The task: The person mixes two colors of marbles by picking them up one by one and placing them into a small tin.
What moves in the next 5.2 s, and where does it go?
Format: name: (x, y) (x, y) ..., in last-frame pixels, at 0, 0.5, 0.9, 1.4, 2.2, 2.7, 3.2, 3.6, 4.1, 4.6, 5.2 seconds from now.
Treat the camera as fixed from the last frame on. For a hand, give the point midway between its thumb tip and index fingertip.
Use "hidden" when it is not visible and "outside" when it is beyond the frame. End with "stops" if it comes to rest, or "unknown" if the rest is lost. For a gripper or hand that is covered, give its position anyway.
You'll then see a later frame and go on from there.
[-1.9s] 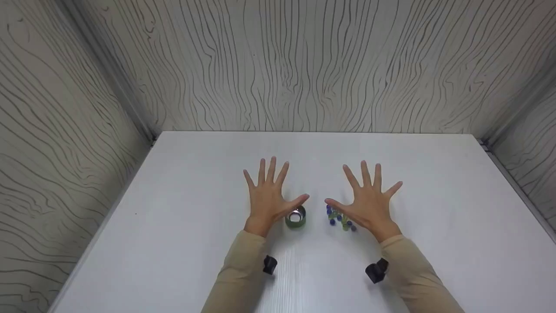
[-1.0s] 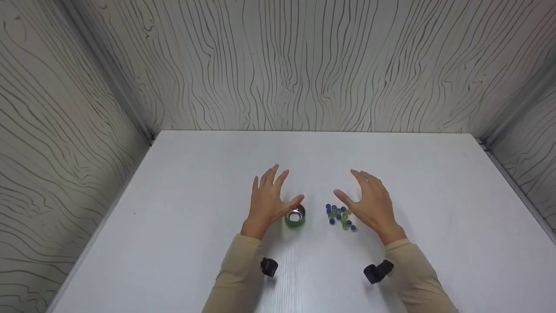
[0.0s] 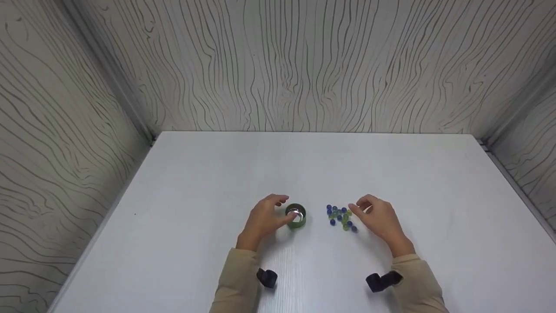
small green metal tin: (295, 216) (295, 216) (295, 216) (296, 216) (297, 215) (299, 215) (302, 214) (304, 214) stops
blue marble: (354, 229) (354, 229) (354, 229) (354, 229) (354, 229) (351, 223) (345, 217) (338, 209) (327, 207) (320, 210) (316, 214)
left hand: (299, 214) (298, 221) (300, 222) (301, 222) (303, 221) (305, 221) (308, 220) (310, 219) stops
right hand: (360, 214) (363, 230) (364, 237) (362, 238) (362, 239) (360, 232) (351, 225) (343, 218) (333, 216) (325, 219) (321, 222)

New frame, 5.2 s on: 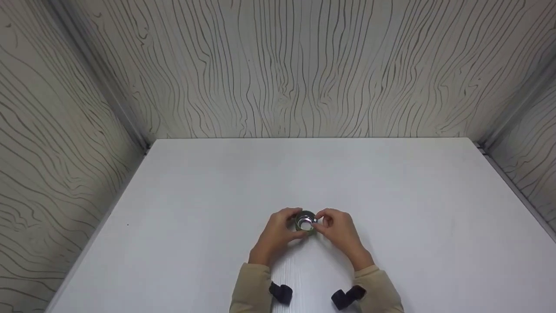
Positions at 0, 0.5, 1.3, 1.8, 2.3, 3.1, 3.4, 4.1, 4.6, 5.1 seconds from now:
right hand: (320, 230) (324, 228) (337, 223) (351, 218) (357, 221) (358, 224) stops

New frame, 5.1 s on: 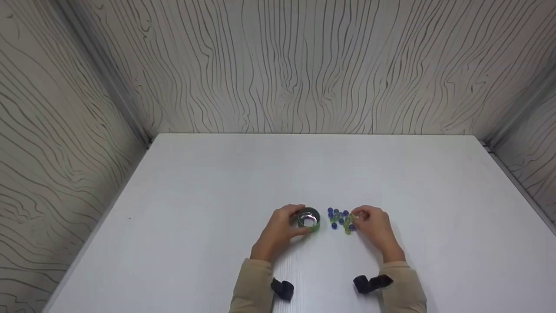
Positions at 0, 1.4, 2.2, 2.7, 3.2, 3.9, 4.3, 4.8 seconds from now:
yellow-green marble: (351, 215) (353, 213) (349, 210) (347, 210) (342, 210) (337, 210) (332, 211) (328, 213)
right hand: (360, 225) (360, 222) (357, 219) (355, 219) (350, 219) (344, 220) (339, 220) (334, 223)

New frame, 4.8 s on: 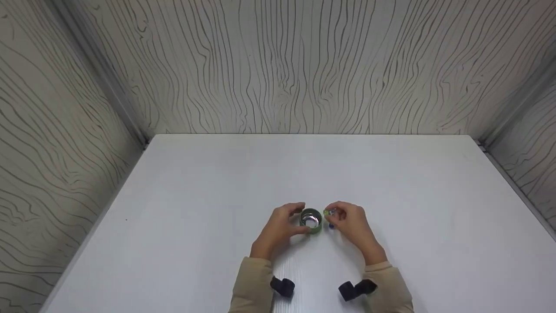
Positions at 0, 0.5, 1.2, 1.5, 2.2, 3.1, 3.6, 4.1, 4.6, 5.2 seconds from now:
yellow-green marble: (326, 213) (321, 215) (320, 217) (319, 217) (311, 225) hidden hidden hidden hidden hidden
right hand: (332, 222) (327, 225) (325, 226) (326, 227) (330, 224) (355, 221) (356, 228) (357, 232) stops

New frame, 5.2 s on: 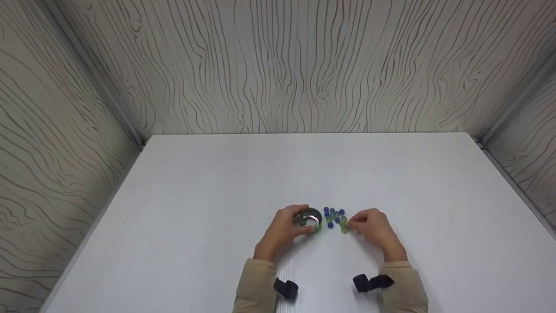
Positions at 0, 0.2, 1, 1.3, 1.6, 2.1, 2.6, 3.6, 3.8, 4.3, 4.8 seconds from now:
blue marble: (348, 225) (349, 225) (350, 225) (349, 223) (349, 222) (348, 218) (345, 216) (337, 214) (335, 214) (330, 217) (327, 218)
right hand: (355, 232) (357, 233) (358, 231) (358, 231) (357, 231) (356, 227) (354, 225) (345, 223) (343, 223) (338, 224) (335, 225)

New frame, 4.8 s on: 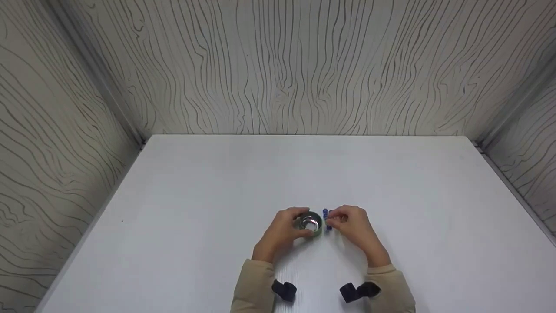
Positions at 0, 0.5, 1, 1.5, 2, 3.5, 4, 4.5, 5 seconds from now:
right hand: (334, 227) (331, 228) (330, 229) (328, 229) (327, 230) (338, 226) (348, 231) (354, 239) (352, 241)

